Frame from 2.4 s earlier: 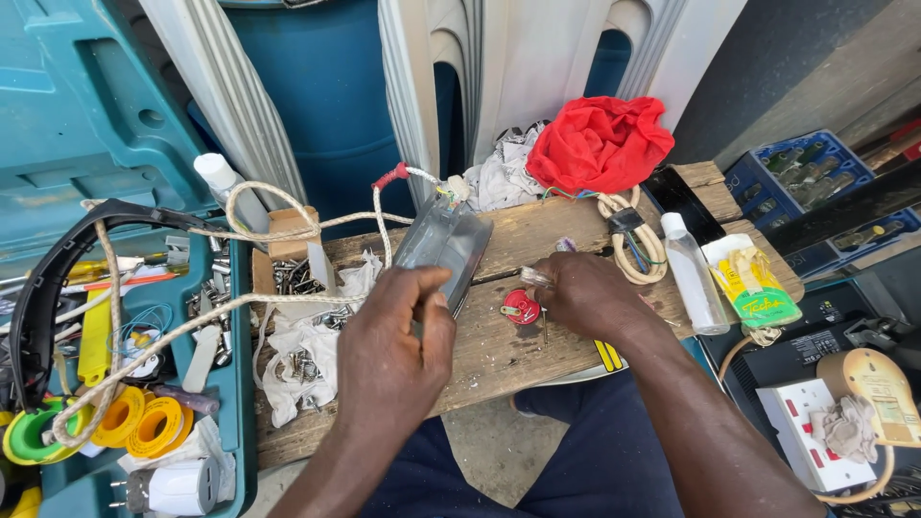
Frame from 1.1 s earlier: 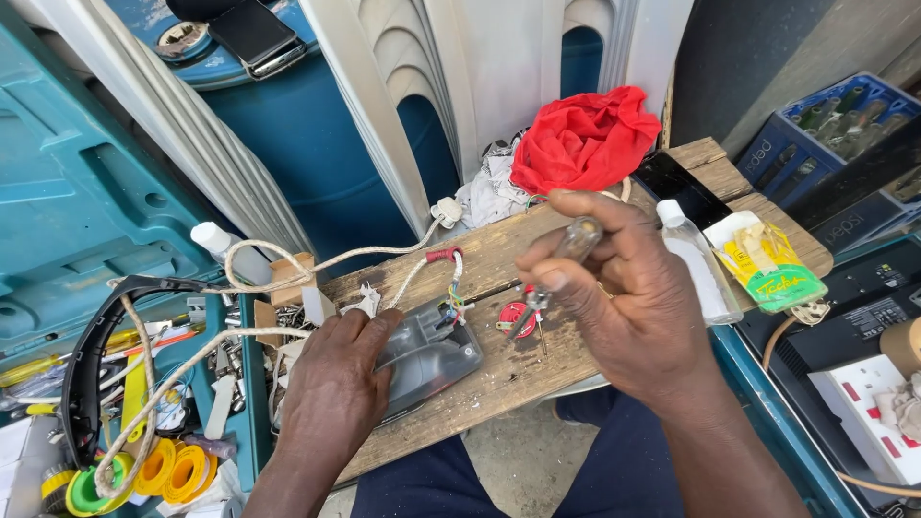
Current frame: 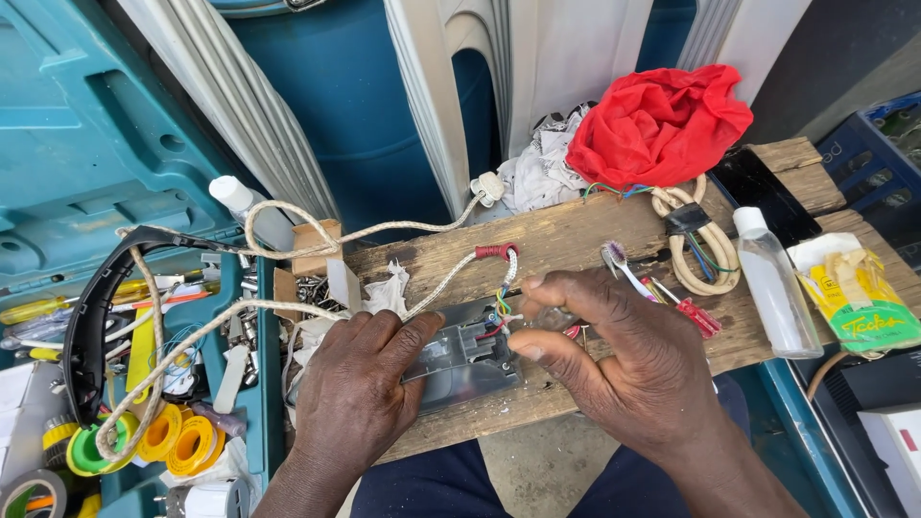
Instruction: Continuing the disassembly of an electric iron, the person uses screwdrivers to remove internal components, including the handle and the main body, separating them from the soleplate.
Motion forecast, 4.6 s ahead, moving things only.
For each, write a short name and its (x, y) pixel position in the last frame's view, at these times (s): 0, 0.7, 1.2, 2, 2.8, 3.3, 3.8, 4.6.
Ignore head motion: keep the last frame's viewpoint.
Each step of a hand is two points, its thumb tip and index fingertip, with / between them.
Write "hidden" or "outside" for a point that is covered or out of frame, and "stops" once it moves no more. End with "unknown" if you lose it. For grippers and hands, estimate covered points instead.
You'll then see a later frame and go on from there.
clear-handled tester screwdriver: (530, 311) (531, 331) hidden hidden hidden (508, 345) (525, 337) (554, 323)
right hand: (517, 348)/(534, 295) (516, 370)/(543, 319) (527, 391)/(509, 385) (612, 381)/(517, 354) (590, 384)/(501, 366) (506, 388)/(489, 305) (519, 331)/(544, 260) (535, 348)/(524, 313)

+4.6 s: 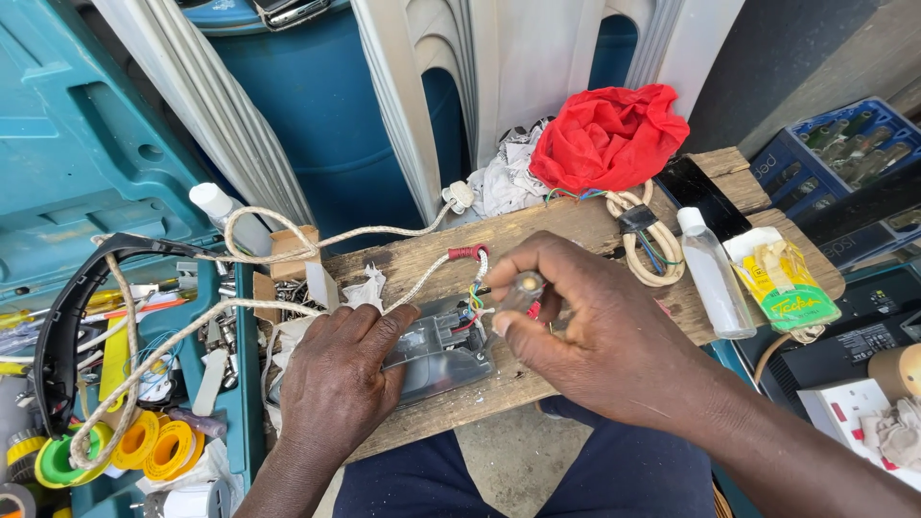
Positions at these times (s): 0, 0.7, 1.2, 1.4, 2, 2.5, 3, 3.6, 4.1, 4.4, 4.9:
clear-handled tester screwdriver: (515, 298) (511, 325) (480, 324) (478, 321) (491, 325) (544, 281) (537, 279) (563, 196) (489, 260) (490, 265) (486, 272)
right hand: (500, 321)/(490, 291) (485, 339)/(509, 314) (480, 347)/(501, 347) (483, 349)/(486, 351) (490, 353)/(487, 360) (532, 293)/(556, 300) (536, 293)/(549, 297) (538, 196)/(532, 216) (481, 242)/(486, 238) (484, 247)/(486, 247) (463, 275)/(494, 249)

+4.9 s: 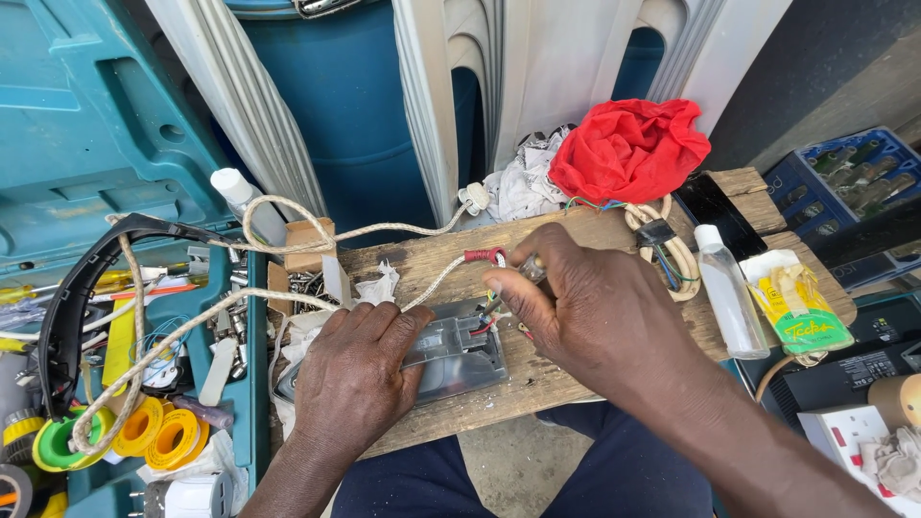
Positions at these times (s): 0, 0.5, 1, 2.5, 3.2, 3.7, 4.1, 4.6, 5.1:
grey electric iron body: (417, 358) (419, 359) (423, 359) (427, 355) (440, 379) stops
clear-handled tester screwdriver: (518, 281) (501, 301) (507, 302) (540, 401) (524, 390) (580, 399) (544, 397) (527, 395) (525, 392)
white braided power cord with red sleeve: (449, 269) (449, 269) (449, 269) (467, 262) (489, 247) (487, 242) stops
left hand: (416, 367)/(425, 313) (420, 368)/(425, 314) (422, 368)/(429, 313) (453, 375)/(433, 307) (482, 308)/(495, 283) (499, 300)/(489, 302) (482, 299)/(485, 313) (481, 296)/(483, 307) (481, 294)/(481, 301)
right hand: (495, 282)/(526, 257) (512, 289)/(525, 279) (562, 303)/(493, 267) (492, 282)/(519, 313) (502, 264)/(502, 286) (549, 291)/(537, 280) (500, 310)/(495, 314) (489, 314)/(487, 312) (486, 315)/(485, 314)

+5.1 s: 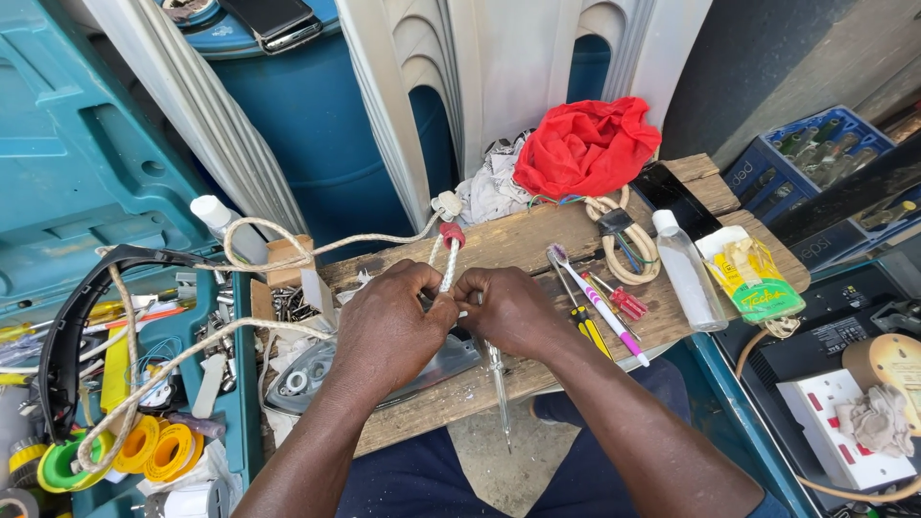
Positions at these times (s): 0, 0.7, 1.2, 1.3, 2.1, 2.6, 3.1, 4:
grey electric iron body: (410, 374) (410, 374) (410, 374) (410, 374) (410, 374) (410, 374) (410, 374) (370, 366)
clear-handled tester screwdriver: (498, 380) (496, 384) (499, 384) (500, 381) (493, 382) (576, 370) (574, 371) (558, 452)
white braided power cord with red sleeve: (448, 240) (448, 242) (448, 243) (448, 243) (449, 242) (448, 244) (448, 244) (393, 292)
left hand: (441, 288)/(443, 296) (442, 290)/(444, 298) (441, 291)/(443, 299) (441, 294)/(443, 301) (442, 294)/(442, 301) (442, 296)/(444, 303) (441, 293)/(445, 301) (282, 417)/(274, 344)
right hand: (456, 311)/(456, 310) (458, 312)/(456, 308) (458, 315)/(454, 307) (457, 310)/(462, 305) (461, 310)/(451, 306) (536, 303)/(525, 297) (533, 300)/(524, 296) (449, 349)/(483, 317)

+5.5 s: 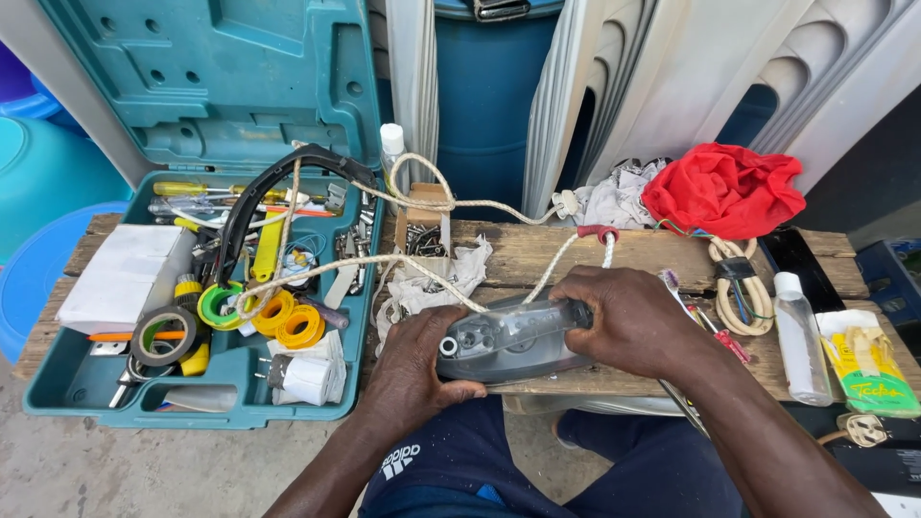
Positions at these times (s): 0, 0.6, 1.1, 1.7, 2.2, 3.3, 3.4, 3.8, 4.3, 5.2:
grey electric iron body: (512, 342) (522, 338) (526, 335) (523, 329) (512, 330) (542, 330) (542, 330) (545, 330) (517, 331) (506, 332)
clear-handled tester screwdriver: (684, 406) (675, 476) (602, 442) (578, 429) (577, 431) (671, 474) (673, 471) (687, 469) (699, 439) (721, 384)
round red dial: (614, 313) (614, 313) (614, 313) (614, 313) (614, 313) (614, 313) (614, 313) (614, 313) (615, 314) (648, 269)
small white ring washer: (448, 345) (449, 343) (453, 342) (453, 344) (453, 341) (649, 362) (649, 360) (637, 345) stops
left hand: (487, 396)/(467, 312) (490, 391)/(463, 309) (488, 394)/(470, 308) (498, 390)/(464, 309) (458, 378)/(447, 301) (653, 380)/(659, 371) (650, 383)/(654, 365) (536, 343)/(522, 280) (501, 345)/(487, 295) (493, 349)/(479, 303)
right hand: (576, 336)/(549, 313) (604, 349)/(606, 335) (570, 333)/(575, 352) (575, 330)/(589, 342) (572, 328)/(590, 344) (649, 369)/(628, 378) (648, 366)/(631, 371) (641, 338)/(658, 369) (612, 333)/(617, 279) (640, 287)/(651, 243)

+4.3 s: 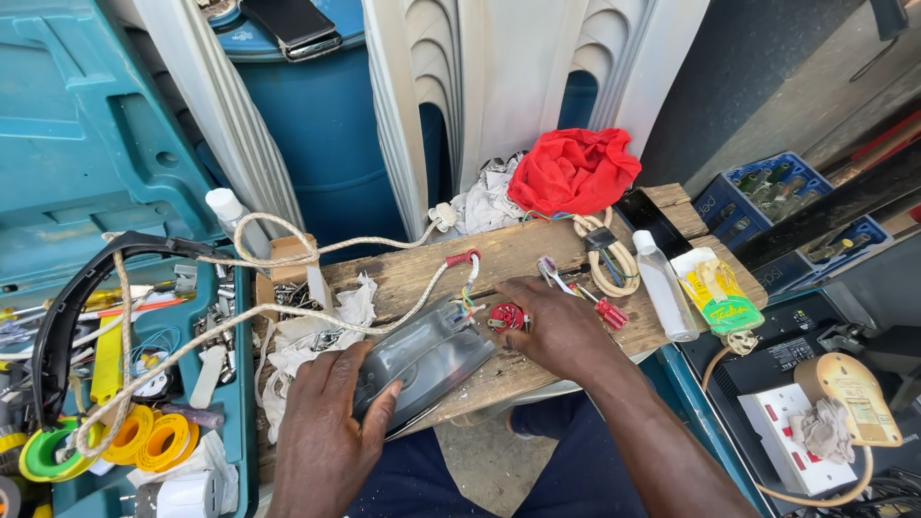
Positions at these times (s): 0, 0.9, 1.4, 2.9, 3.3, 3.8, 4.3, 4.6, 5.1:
clear-handled tester screwdriver: (604, 412) (609, 356) (631, 326) (634, 321) (682, 304) (597, 429) (568, 454) (582, 436) (625, 414)
round red dial: (507, 317) (524, 266) (550, 243) (559, 238) stops
red button with metal pin: (519, 307) (519, 307) (519, 307) (519, 307) (519, 307) (519, 307) (490, 344) (514, 316) (573, 293)
left hand: (396, 388)/(371, 340) (389, 395)/(362, 352) (390, 396)/(363, 352) (390, 402)/(366, 354) (392, 401)/(364, 351) (387, 395)/(361, 352) (371, 388)/(348, 350) (370, 386)/(350, 353) (384, 395)/(357, 351)
right hand: (507, 336)/(498, 283) (519, 286)/(520, 241) (542, 261)/(548, 222) (556, 256)/(561, 238) (628, 209)/(618, 215) (517, 328)/(511, 325) (501, 351)/(500, 357) (534, 326)/(526, 336) (584, 306)/(583, 318)

